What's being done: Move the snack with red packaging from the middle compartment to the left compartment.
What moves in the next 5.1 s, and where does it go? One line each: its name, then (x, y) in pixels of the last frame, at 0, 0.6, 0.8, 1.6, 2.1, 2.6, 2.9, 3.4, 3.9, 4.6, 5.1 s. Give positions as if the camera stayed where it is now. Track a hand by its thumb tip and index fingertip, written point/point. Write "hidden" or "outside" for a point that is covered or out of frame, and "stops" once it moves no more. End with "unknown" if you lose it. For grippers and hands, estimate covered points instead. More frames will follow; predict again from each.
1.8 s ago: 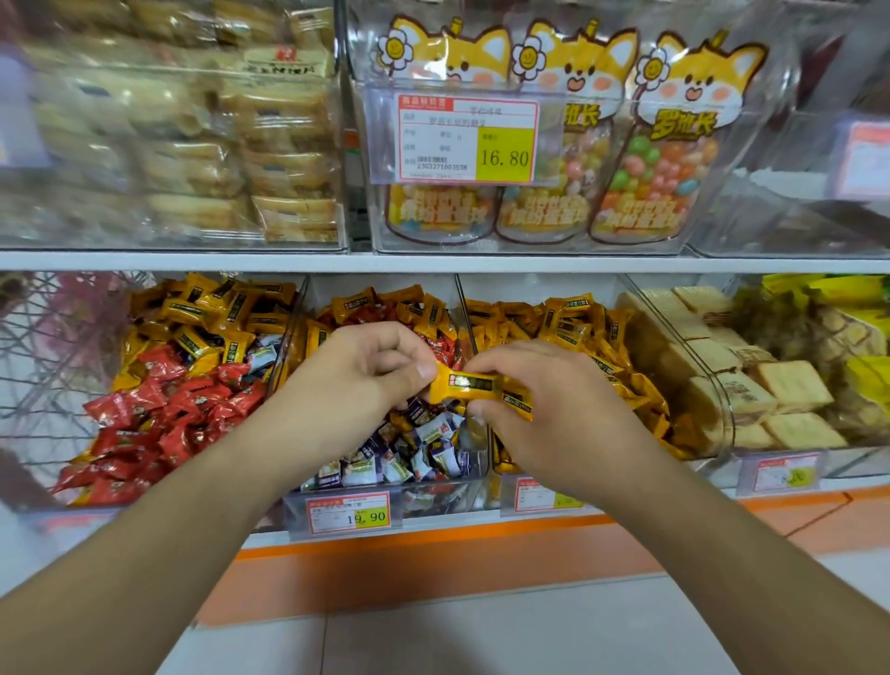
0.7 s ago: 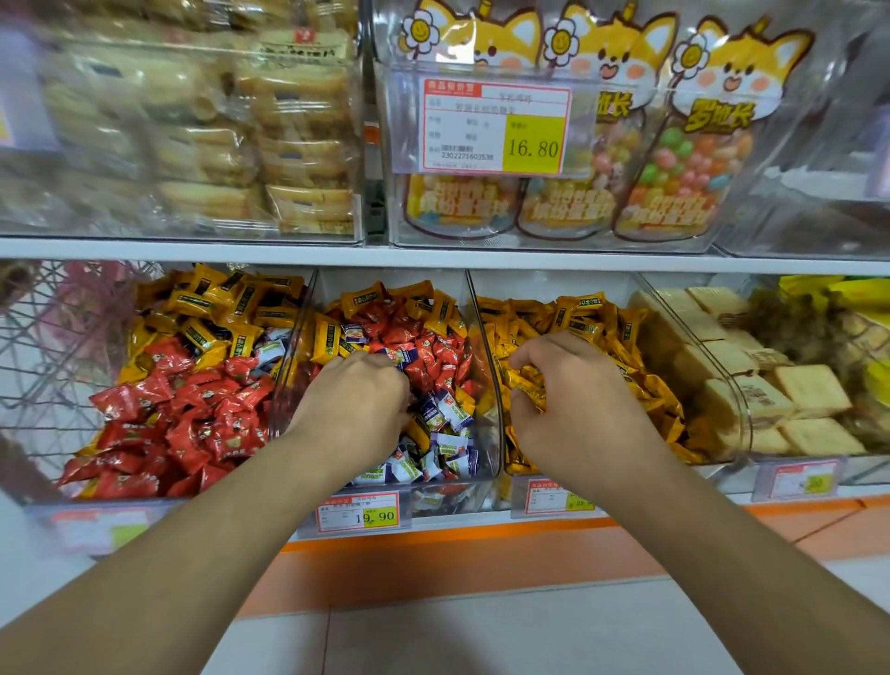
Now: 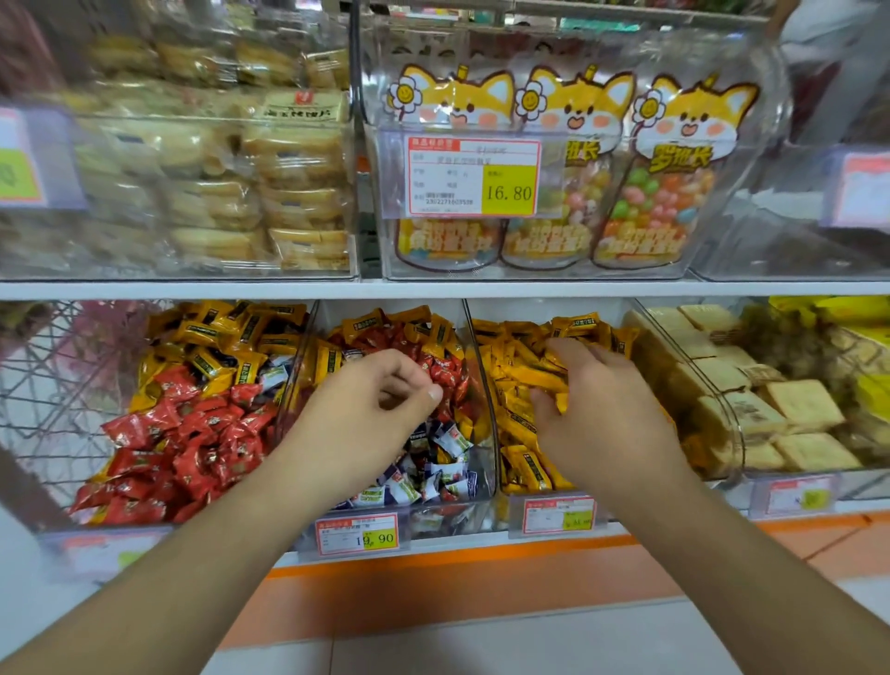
yellow wrapped candy: (438, 335) (438, 327) (453, 350) (440, 389) (427, 393) (482, 380) hidden hidden hidden hidden hidden
yellow wrapped candy: hidden hidden hidden hidden (456, 472) (456, 472) (471, 478) (470, 424) (543, 370) hidden hidden
yellow wrapped candy: (363, 324) (363, 324) (363, 324) (363, 324) (363, 324) (363, 324) (363, 324) (363, 324) (363, 324) (363, 324) (347, 333)
left hand: (440, 387)/(434, 392) (455, 339)/(451, 311) (462, 357)/(462, 328) (446, 395)/(456, 372) (436, 390)/(450, 379) (450, 393)/(440, 372) (467, 467)/(474, 448) (461, 428)/(462, 415) (424, 376)/(421, 367) (305, 388)/(298, 338) (304, 385)/(297, 333)
right hand: (534, 388)/(544, 341) (482, 415)/(483, 382) (478, 411)/(481, 388) (467, 408)/(456, 360) (484, 409)/(474, 411) (496, 400)/(497, 374) (562, 388)/(561, 364) (523, 402)/(512, 363) (551, 389)/(567, 355) (345, 334)/(334, 304) (351, 321)/(333, 322)

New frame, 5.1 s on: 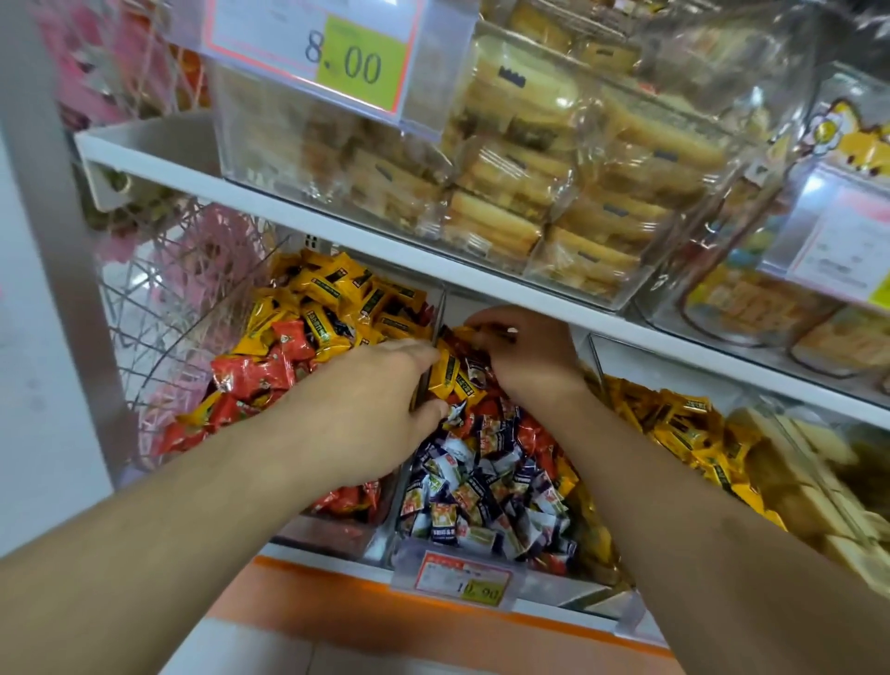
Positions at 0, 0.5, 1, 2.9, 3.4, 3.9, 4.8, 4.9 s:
yellow wrapped candy: (466, 338) (546, 407) (576, 438) hidden hidden hidden hidden hidden
left hand: (452, 393)/(447, 330) (576, 450)/(591, 411) (622, 478)/(600, 420) unknown
right hand: (482, 330)/(464, 325) (582, 426)/(574, 404) (731, 430)/(732, 414) (528, 357)/(519, 335) (525, 358)/(515, 343) (547, 353)/(549, 333) (630, 451)/(613, 432) (632, 452)/(617, 428)

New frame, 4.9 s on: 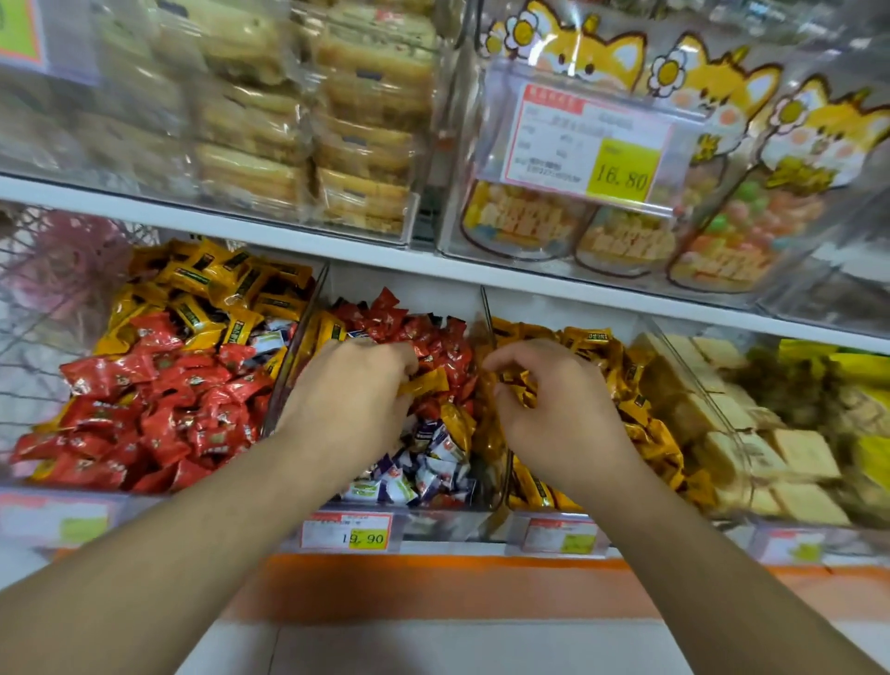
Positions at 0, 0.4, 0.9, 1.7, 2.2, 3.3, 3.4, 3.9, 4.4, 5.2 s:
yellow wrapped candy: (424, 383) (504, 375) (595, 382) (599, 381) hidden hidden hidden hidden hidden hidden
yellow wrapped candy: (456, 423) (456, 423) (456, 423) (467, 429) (463, 399) hidden hidden hidden hidden hidden
left hand: (408, 395)/(414, 367) (473, 388)/(476, 354) (456, 409)/(464, 396) (469, 416)/(480, 394) (462, 369)/(463, 378) (304, 354)/(313, 304) (301, 352)/(311, 302) (302, 354)/(311, 303) (303, 355)/(313, 304) (304, 352)/(321, 315)
right hand: (500, 385)/(484, 365) (511, 383)/(513, 363) (582, 387)/(575, 364) (593, 383)/(586, 364) (570, 387)/(560, 361) (353, 357)/(341, 321) (345, 357)/(343, 324) (337, 359)/(338, 300) (340, 367)/(331, 337) (488, 355)/(490, 321)

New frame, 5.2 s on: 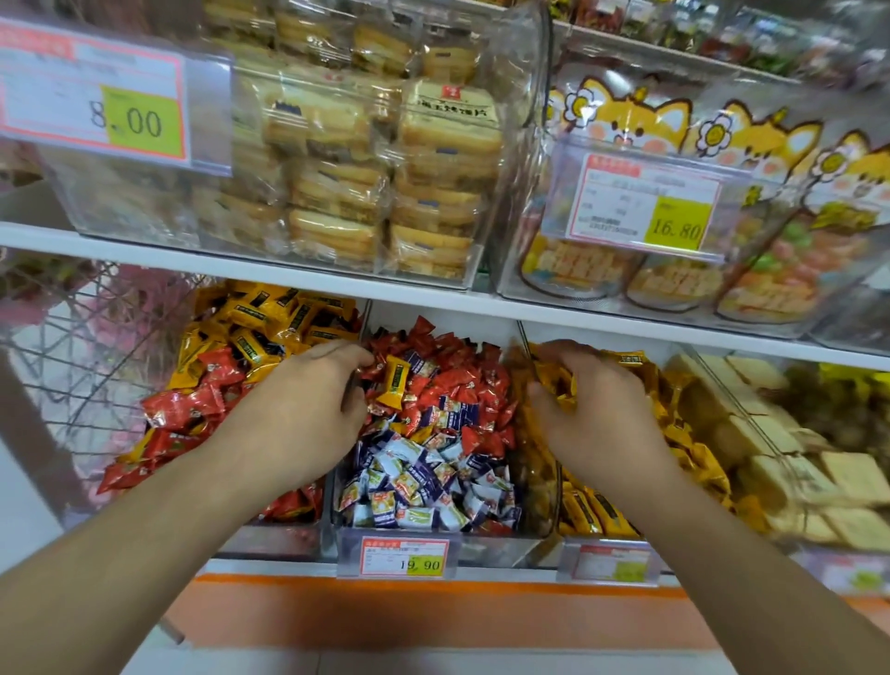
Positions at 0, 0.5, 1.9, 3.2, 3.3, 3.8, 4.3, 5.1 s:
yellow wrapped candy: hidden hidden (424, 433) hidden hidden (400, 433) (470, 394) hidden
left hand: (361, 384)/(373, 348) (362, 387)/(368, 336) (368, 391)/(379, 346) (366, 391)/(378, 350) (365, 394)/(372, 349) (368, 398)/(375, 351) (461, 405)/(461, 380) (365, 409)/(373, 346)
right hand: (534, 384)/(533, 351) (387, 406)/(395, 364) (454, 414)/(444, 424) (462, 418)/(444, 394) (432, 425)/(410, 414) (409, 431)/(395, 412) (507, 387)/(512, 384) (551, 405)/(550, 349)

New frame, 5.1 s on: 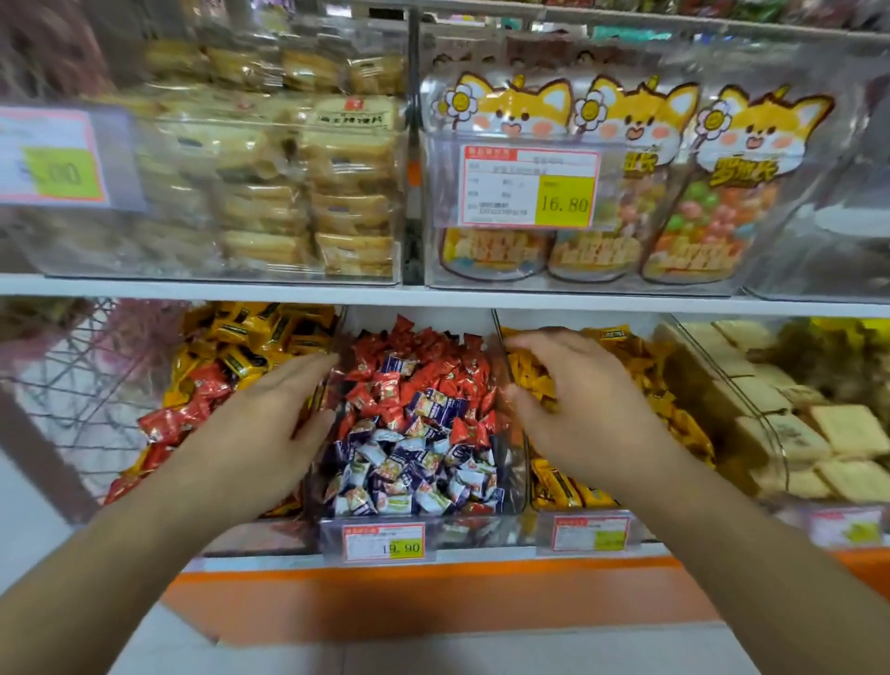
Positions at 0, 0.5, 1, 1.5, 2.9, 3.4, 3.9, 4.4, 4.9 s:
yellow wrapped candy: hidden hidden (399, 504) (403, 478) hidden hidden hidden hidden hidden
yellow wrapped candy: hidden hidden hidden hidden hidden (416, 444) (416, 444) (416, 444) (441, 401)
left hand: (334, 407)/(340, 348) (328, 408)/(333, 351) (330, 409)/(333, 352) (330, 405)/(341, 358) (398, 486)/(414, 489) (367, 466)/(391, 418) (369, 475)/(383, 426) (370, 470)/(382, 424) (427, 420)/(420, 410)
right hand: (509, 386)/(507, 333) (367, 485)/(358, 457) (417, 426)/(401, 420) (421, 454)/(413, 458) (479, 422)/(459, 385) (446, 448)/(453, 445) (430, 451)/(429, 444) (439, 442)/(427, 450) (467, 390)/(463, 389)

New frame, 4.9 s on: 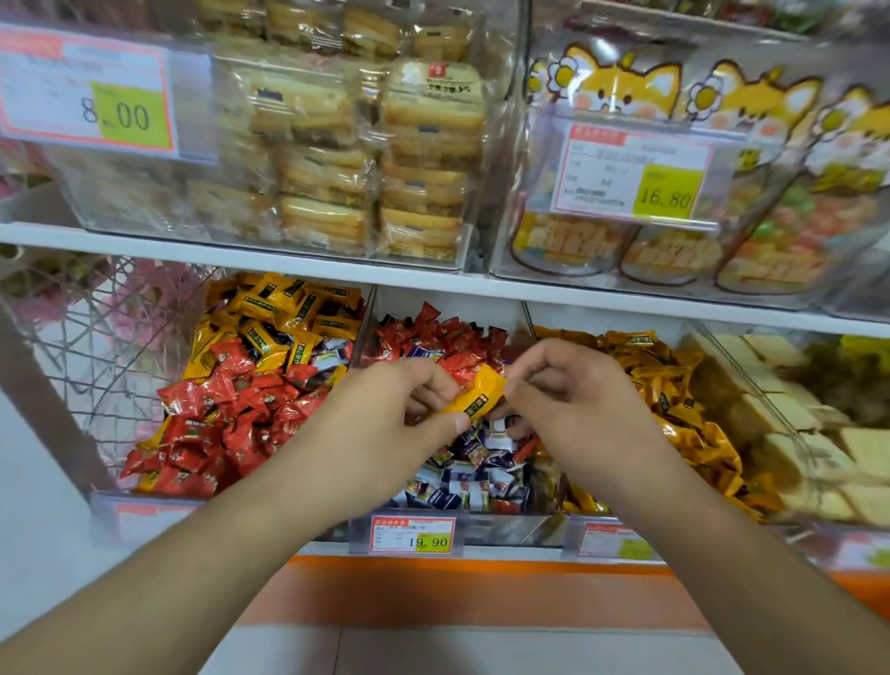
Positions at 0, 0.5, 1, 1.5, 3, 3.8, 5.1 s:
yellow wrapped candy: (477, 395) (654, 381) hidden hidden hidden hidden hidden
yellow wrapped candy: hidden hidden hidden (398, 487) (461, 392) (635, 383) hidden
left hand: (468, 414)/(461, 404) (433, 395)/(444, 354) (369, 388)/(361, 328) (370, 388)/(360, 325) (466, 413)/(461, 391) (485, 455)/(499, 419) (311, 359)/(313, 341)
right hand: (509, 386)/(507, 385) (625, 382)/(647, 364) (377, 473)/(367, 422) (430, 454)/(419, 434) (495, 376)/(503, 384) (621, 388)/(631, 342) (462, 423)/(448, 395)

